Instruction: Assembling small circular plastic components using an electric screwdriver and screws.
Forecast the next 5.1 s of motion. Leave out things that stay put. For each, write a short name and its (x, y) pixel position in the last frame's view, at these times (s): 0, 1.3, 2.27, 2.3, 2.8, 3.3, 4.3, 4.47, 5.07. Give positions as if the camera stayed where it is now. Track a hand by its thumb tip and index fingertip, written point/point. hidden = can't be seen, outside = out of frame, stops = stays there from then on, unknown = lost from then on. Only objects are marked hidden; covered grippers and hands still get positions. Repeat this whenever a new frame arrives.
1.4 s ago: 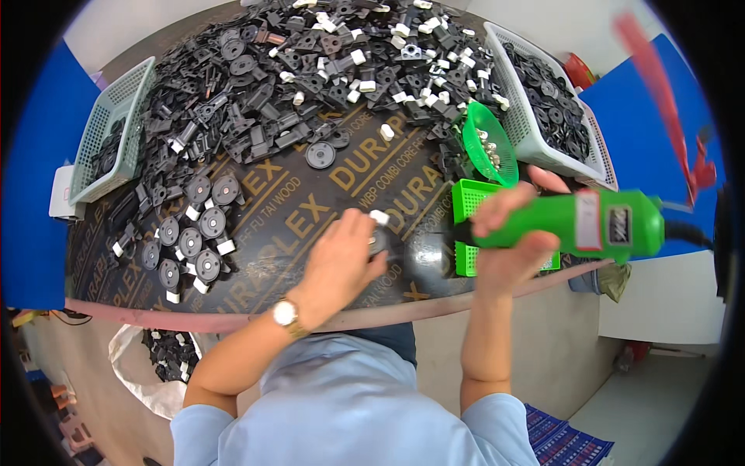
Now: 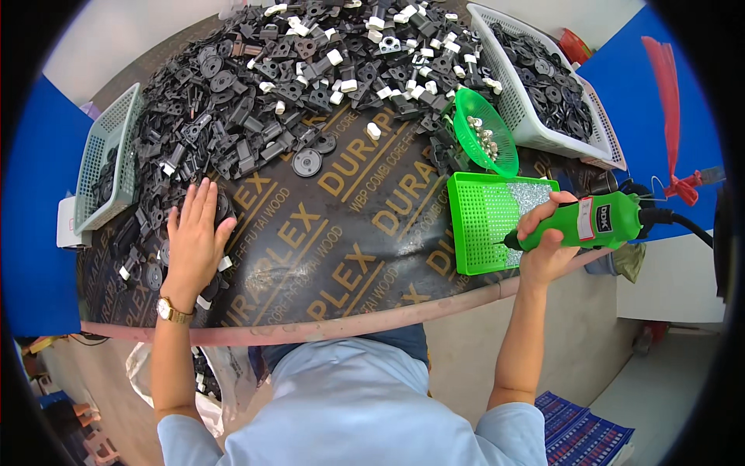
green electric screwdriver: (582, 223) (543, 224) (466, 184) (469, 185) (587, 222) (579, 218) (455, 198) (461, 179) (590, 219)
black wheel assembly with white tip: (218, 206) (367, 249) (374, 252) (376, 250) (372, 243) (370, 245) (375, 228) (374, 226) (369, 230)
left hand: (225, 220)/(209, 183) (355, 286)/(367, 258) (371, 276)/(382, 257) (371, 276)/(383, 256) (366, 279)/(384, 246) (369, 268)/(382, 232) (379, 250)/(371, 212) stops
right hand: (558, 237)/(555, 190) (540, 271)/(502, 163) (368, 234)/(409, 169) (378, 235)/(413, 165) (572, 231)/(567, 184) (559, 229)/(556, 187) (372, 246)/(391, 173) (368, 211)/(398, 167) (585, 235)/(573, 177)

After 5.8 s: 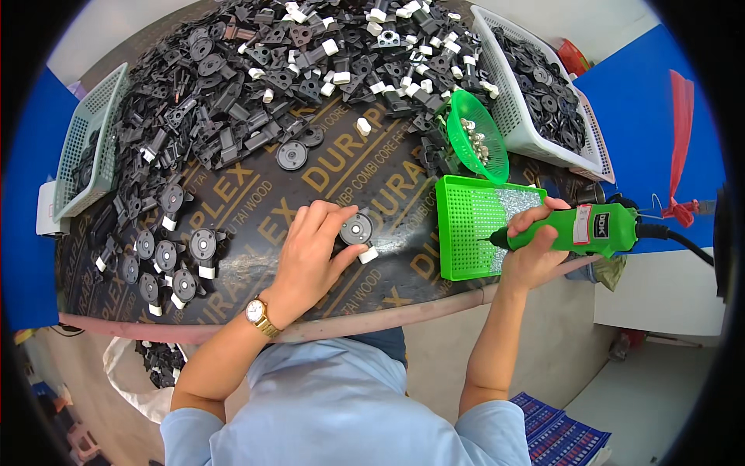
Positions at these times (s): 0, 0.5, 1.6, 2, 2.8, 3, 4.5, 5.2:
green electric screwdriver: (573, 230) (538, 213) (563, 228) (571, 223) (569, 221) (585, 244) (398, 109) (574, 221)
black wheel assembly with white tip: (356, 230) (369, 234) (365, 239) (203, 371) hidden hidden hidden hidden
black wheel assembly with white tip: (203, 245) (203, 245) (203, 245) (203, 245) (203, 245) (202, 243) (350, 223) (335, 221)
left hand: (357, 250)/(355, 210) (370, 256)/(372, 214) (368, 261)/(364, 223) (198, 375)/(199, 362) (148, 324)/(131, 305) (221, 289)/(199, 247) (344, 266)/(352, 231) (337, 240)/(343, 221)
right hand: (553, 236)/(550, 195) (546, 252)/(500, 152) (537, 246)/(525, 160) (561, 232)/(556, 183) (552, 230)/(547, 188) (579, 253)/(569, 199) (307, 155)/(337, 127) (559, 231)/(554, 182)

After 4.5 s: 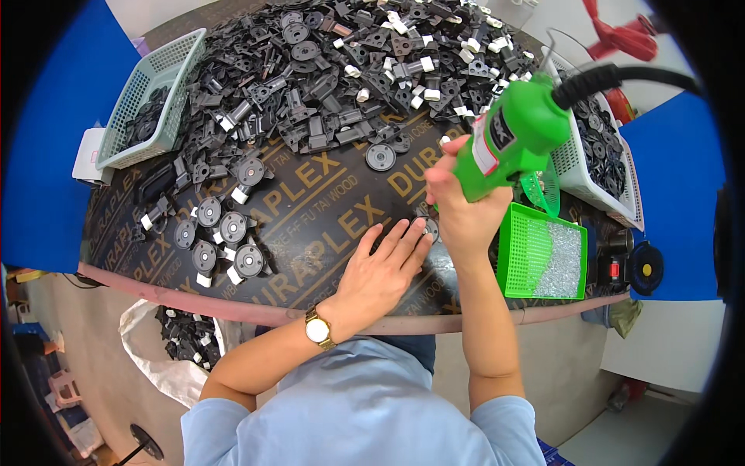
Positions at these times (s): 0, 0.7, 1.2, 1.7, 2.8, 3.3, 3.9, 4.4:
green electric screwdriver: (506, 142) (612, 258) (609, 252) (580, 221) (590, 239) (583, 233) (623, 251) (612, 250)
black wheel assembly with white tip: (425, 231) (412, 226) (411, 230) (420, 231) (458, 247) (439, 259) (416, 259) (406, 254)
left hand: (411, 270)/(426, 239) (411, 244)/(421, 228) (413, 250)/(419, 225) (423, 252)/(423, 211) (424, 270)/(419, 244) (439, 280)/(456, 242) (421, 277)/(435, 233) (415, 276)/(419, 234)
right hand: (425, 162)/(448, 143) (602, 264)/(599, 224) (595, 255)/(591, 222) (585, 255)/(550, 167) (585, 255)/(560, 188) (554, 266)/(525, 182) (616, 263)/(608, 210) (605, 259)/(597, 215)

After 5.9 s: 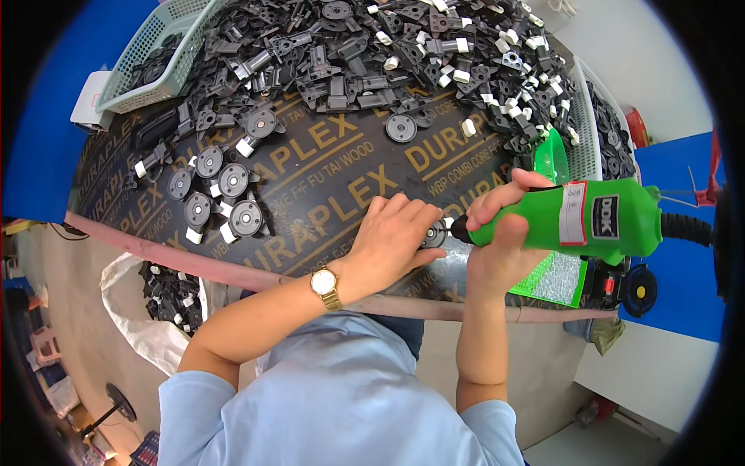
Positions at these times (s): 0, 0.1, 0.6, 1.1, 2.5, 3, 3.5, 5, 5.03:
green electric screwdriver: (561, 219) (588, 250) (622, 276) (616, 259) (609, 307) (609, 296) (601, 295) (599, 284) (597, 282)
black wheel assembly with white tip: (432, 233) (430, 232) (173, 296) hidden hidden hidden hidden hidden hidden
black wheel assembly with white tip: (246, 218) (246, 218) (246, 218) (246, 218) (357, 231) (357, 206) (352, 201) (396, 251) (396, 251)
left hand: (436, 255)/(440, 218) (431, 255)/(433, 220) (183, 314)/(174, 295) (212, 249)/(203, 214) (334, 243)/(371, 209) (335, 215)/(357, 180) (348, 224)/(350, 180) (392, 273)/(402, 231) (394, 272)/(403, 231)
right hand: (520, 226)/(520, 168) (576, 272)/(564, 183) (619, 278)/(616, 237) (607, 258)/(605, 224) (608, 338)/(611, 256) (609, 324)/(606, 245) (598, 327)/(595, 243) (597, 326)/(587, 228) (597, 326)/(586, 226)

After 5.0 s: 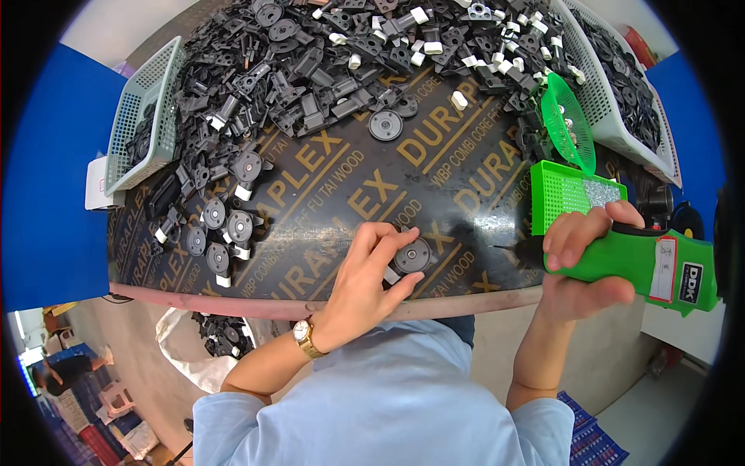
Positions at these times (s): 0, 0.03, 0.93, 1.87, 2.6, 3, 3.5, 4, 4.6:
green electric screwdriver: (631, 263) (628, 262) (571, 244) (546, 226) (673, 239) (657, 222) (668, 219) (590, 205) (549, 164)
black wheel assembly with white tip: (411, 255) (411, 255) (423, 245) (424, 244) (422, 233) (429, 210) (438, 218) (445, 224) (444, 223)
left hand: (414, 276)/(413, 233) (416, 275)/(414, 233) (429, 264)/(419, 225) (433, 263)/(420, 229) (428, 252)/(422, 214) (433, 235)/(432, 192) (438, 243)/(446, 198) (444, 247)/(456, 200) (447, 246)/(456, 204)
right hand: (631, 320)/(610, 190) (629, 320)/(608, 189) (495, 305)/(497, 162) (456, 283)/(469, 172) (666, 252)/(654, 180) (650, 228)/(642, 181) (665, 227)/(651, 168) (557, 271)/(530, 135) (469, 202)/(485, 129)

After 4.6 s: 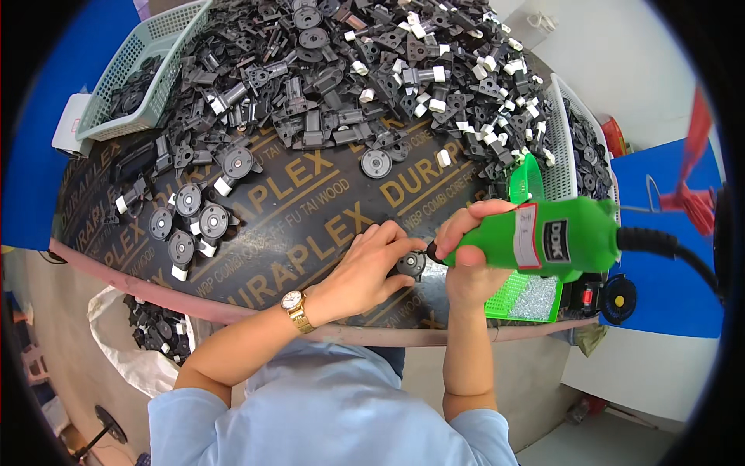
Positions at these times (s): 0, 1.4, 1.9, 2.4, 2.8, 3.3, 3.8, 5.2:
green electric screwdriver: (527, 238) (593, 270) (593, 268) (570, 296) (536, 264) (541, 257) (604, 271) (604, 295)
black wheel assembly with white tip: (236, 163) (236, 163) (236, 163) (236, 163) (236, 163) (236, 163) (236, 163) (348, 218)
left hand: (407, 284)/(424, 249) (399, 289)/(416, 242) (404, 288)/(414, 247) (409, 286)/(422, 243) (410, 286)/(419, 244) (409, 286)/(412, 245) (151, 334)/(143, 324) (334, 252)/(350, 219)
right hand: (466, 255)/(479, 197) (585, 275)/(583, 240) (580, 269)/(580, 238) (557, 350)/(551, 237) (478, 298)/(478, 207) (498, 277)/(508, 203) (600, 270)/(598, 239) (613, 313)/(601, 244)

